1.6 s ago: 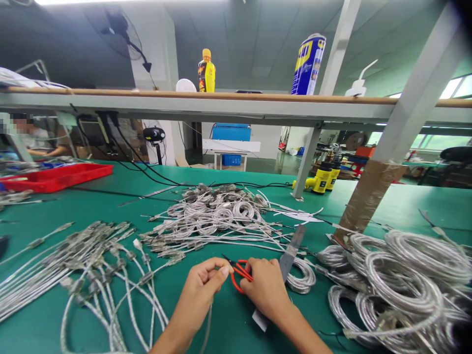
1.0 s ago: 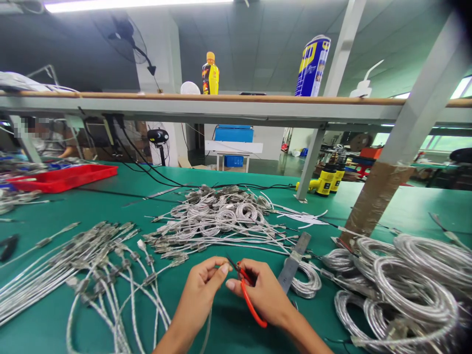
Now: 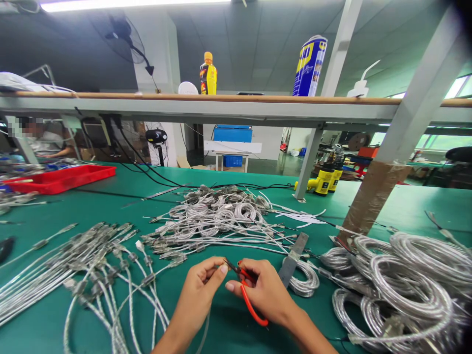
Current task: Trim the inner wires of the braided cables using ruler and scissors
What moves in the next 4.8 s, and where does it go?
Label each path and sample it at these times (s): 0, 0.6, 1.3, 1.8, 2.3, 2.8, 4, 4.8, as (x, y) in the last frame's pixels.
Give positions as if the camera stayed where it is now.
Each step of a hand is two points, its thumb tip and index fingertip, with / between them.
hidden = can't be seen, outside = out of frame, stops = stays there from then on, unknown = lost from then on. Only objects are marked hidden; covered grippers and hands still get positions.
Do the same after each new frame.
red-handled scissors: (247, 288) (248, 289) (251, 282) (245, 277) (244, 294) stops
steel ruler: (288, 270) (288, 270) (288, 270) (288, 270) (288, 270) (294, 265) (288, 281) (288, 281)
silver braided cable: (206, 326) (203, 336) (206, 332) hidden hidden hidden hidden hidden
silver braided cable: hidden hidden hidden hidden hidden (232, 243) (207, 260) (185, 290)
right hand: (231, 284)/(249, 286) (231, 284)/(250, 287) (234, 271)/(250, 279) (248, 281)/(245, 281) (247, 284)/(243, 287) (244, 270)/(243, 280) (244, 259)/(238, 252) (240, 264)/(234, 276)

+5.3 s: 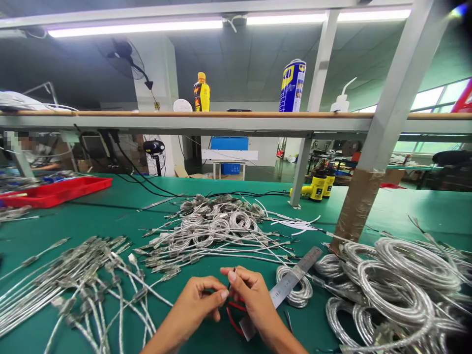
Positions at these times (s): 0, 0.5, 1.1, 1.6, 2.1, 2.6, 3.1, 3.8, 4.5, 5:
steel ruler: (282, 290) (282, 290) (282, 290) (282, 290) (282, 290) (281, 288) (275, 272) stops
silver braided cable: (168, 303) (161, 305) (159, 308) (159, 309) (159, 310) (160, 300) stops
left hand: (231, 288)/(231, 300) (221, 278)/(222, 288) (218, 273)/(223, 275) (220, 276)/(223, 278) (221, 275)/(226, 277) (213, 270)/(216, 273) (220, 275)/(223, 279) (222, 279)/(226, 285) (219, 276)/(222, 281) (222, 279)/(225, 285)
right hand: (229, 273)/(223, 285) (208, 299)/(200, 309) (203, 318)/(206, 325) (200, 325)/(203, 320) (201, 319)/(208, 322) (212, 318)/(227, 322) (229, 270)/(223, 273) (222, 274)/(221, 279) (206, 300)/(206, 307) (203, 303)/(202, 311)

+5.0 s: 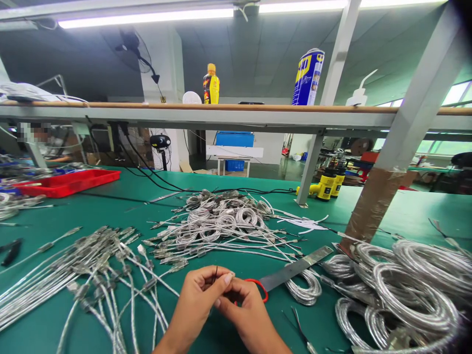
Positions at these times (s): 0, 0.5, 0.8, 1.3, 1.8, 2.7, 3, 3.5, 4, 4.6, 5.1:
red-handled scissors: (257, 289) (239, 297) (242, 288) (243, 301) (243, 300) (243, 298) (236, 306) (232, 307) (240, 312) stops
steel ruler: (290, 271) (290, 271) (290, 271) (290, 271) (290, 271) (290, 271) (290, 271) (290, 271) (297, 264) (288, 273) (287, 276)
silver braided cable: (175, 292) (174, 290) (173, 289) (171, 289) (172, 290) (171, 291) (172, 291) (173, 290) (177, 292) (181, 295) (186, 300)
left hand: (233, 274)/(236, 279) (232, 270)/(232, 277) (228, 269)/(228, 278) (228, 268)/(226, 276) (227, 268)/(226, 277) (228, 267)/(227, 276) (228, 268)/(226, 278) (228, 267)/(229, 276) (236, 278)/(234, 292) (243, 290)/(235, 305) (246, 302)/(239, 314)
right hand: (215, 296)/(213, 304) (258, 301)/(243, 286) (247, 292)/(241, 293) (226, 294)/(244, 302) (227, 297)/(248, 301) (226, 289)/(247, 305) (230, 307)/(240, 310) (237, 302)/(232, 300) (260, 256)/(265, 278) (245, 266)/(255, 287) (243, 267)/(258, 294)

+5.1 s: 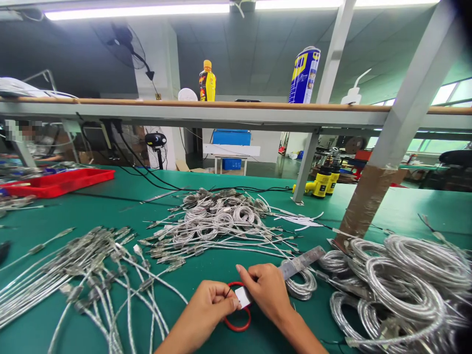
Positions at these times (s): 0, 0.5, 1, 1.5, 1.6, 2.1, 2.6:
steel ruler: (283, 272) (284, 269) (288, 268) stops

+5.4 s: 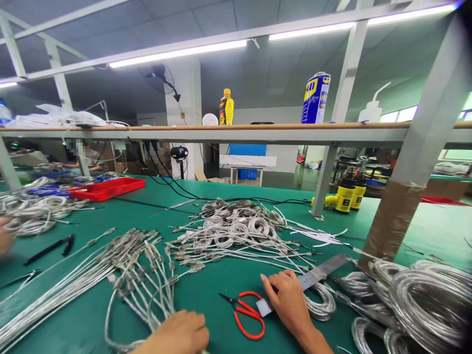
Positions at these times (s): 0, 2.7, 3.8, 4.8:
steel ruler: (305, 281) (314, 294) (322, 289) hidden
thick bunch of braided cables: (225, 254) (225, 254) (227, 248) (233, 246)
left hand: (195, 343)/(197, 351) (186, 273)/(192, 276) (236, 252)/(243, 239) (242, 249)/(240, 245)
right hand: (264, 274)/(270, 293) (261, 284)/(264, 298) (265, 281)/(267, 298) unknown

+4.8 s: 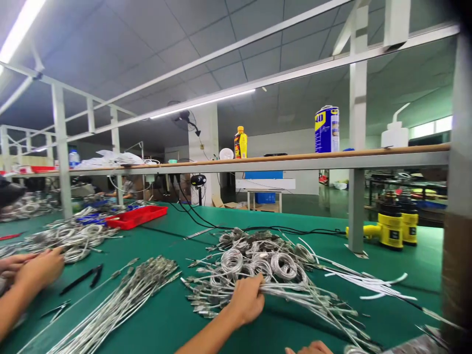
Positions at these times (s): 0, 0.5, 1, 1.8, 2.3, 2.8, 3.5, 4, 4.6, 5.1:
steel ruler: hidden hidden outside outside outside (351, 349) stops
thick bunch of braided cables: (254, 290) (217, 229) (214, 216) (234, 325) stops
silver braided cable: hidden hidden hidden hidden hidden (195, 338) outside outside outside outside
left hand: (265, 295)/(263, 288) (233, 230)/(230, 231) (219, 217)/(221, 218) (244, 338)/(254, 322) (246, 298)/(246, 307) outside/(252, 350) outside outside outside (266, 353)/outside

